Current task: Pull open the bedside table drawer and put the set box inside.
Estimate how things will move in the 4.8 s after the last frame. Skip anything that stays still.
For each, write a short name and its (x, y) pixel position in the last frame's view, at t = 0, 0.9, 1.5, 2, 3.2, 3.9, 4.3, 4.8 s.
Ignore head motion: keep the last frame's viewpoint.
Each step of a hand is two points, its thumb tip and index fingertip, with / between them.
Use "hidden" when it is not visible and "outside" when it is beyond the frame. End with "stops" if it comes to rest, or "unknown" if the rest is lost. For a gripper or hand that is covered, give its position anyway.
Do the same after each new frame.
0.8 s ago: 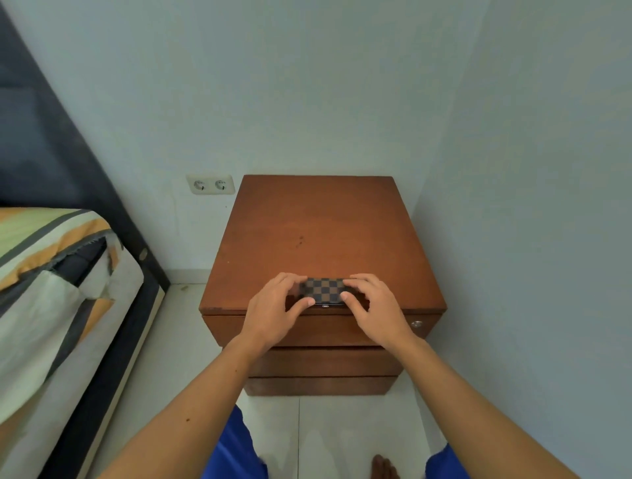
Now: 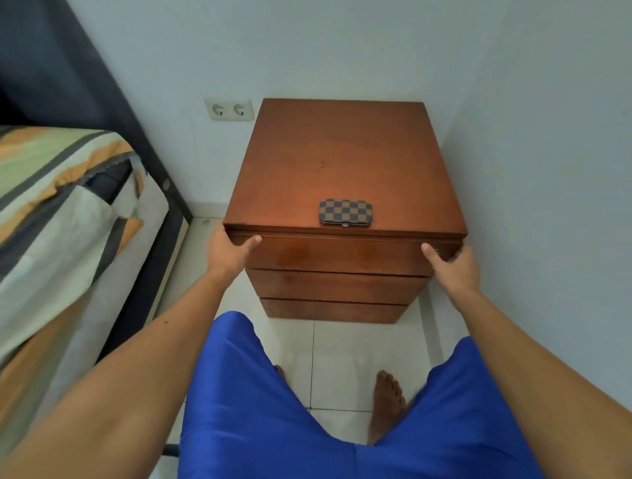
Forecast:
brown checkered nail clipper case: (346, 212) (346, 212) (346, 212) (346, 212) (333, 270) (327, 270) (321, 231) (321, 231)
brown wooden drawer: (344, 255) (342, 295) (340, 322) (339, 313) (339, 313) (339, 313) (339, 313) (332, 281)
left hand: (261, 237)/(235, 221) (249, 286)/(218, 269) (249, 303)/(215, 278) (302, 212)/(288, 185) (315, 199)/(301, 177) stops
right hand: (420, 243)/(447, 242) (436, 295)/(464, 292) (432, 315)/(480, 293) (357, 241)/(386, 202) (340, 296)/(335, 261) (340, 302)/(332, 266) (331, 322)/(335, 260) (327, 279)/(346, 215)

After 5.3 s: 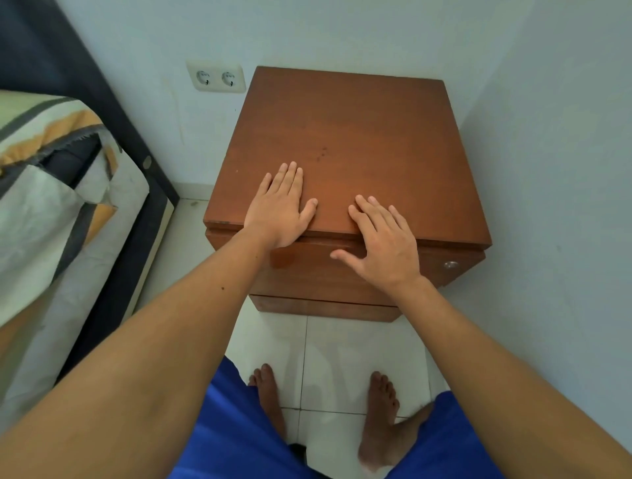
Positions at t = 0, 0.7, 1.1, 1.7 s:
brown wooden drawer: (336, 271) (340, 255) stops
right hand: (332, 249)/(355, 205) (341, 212)/(356, 203) (354, 193)/(375, 169) (355, 196)/(373, 172)

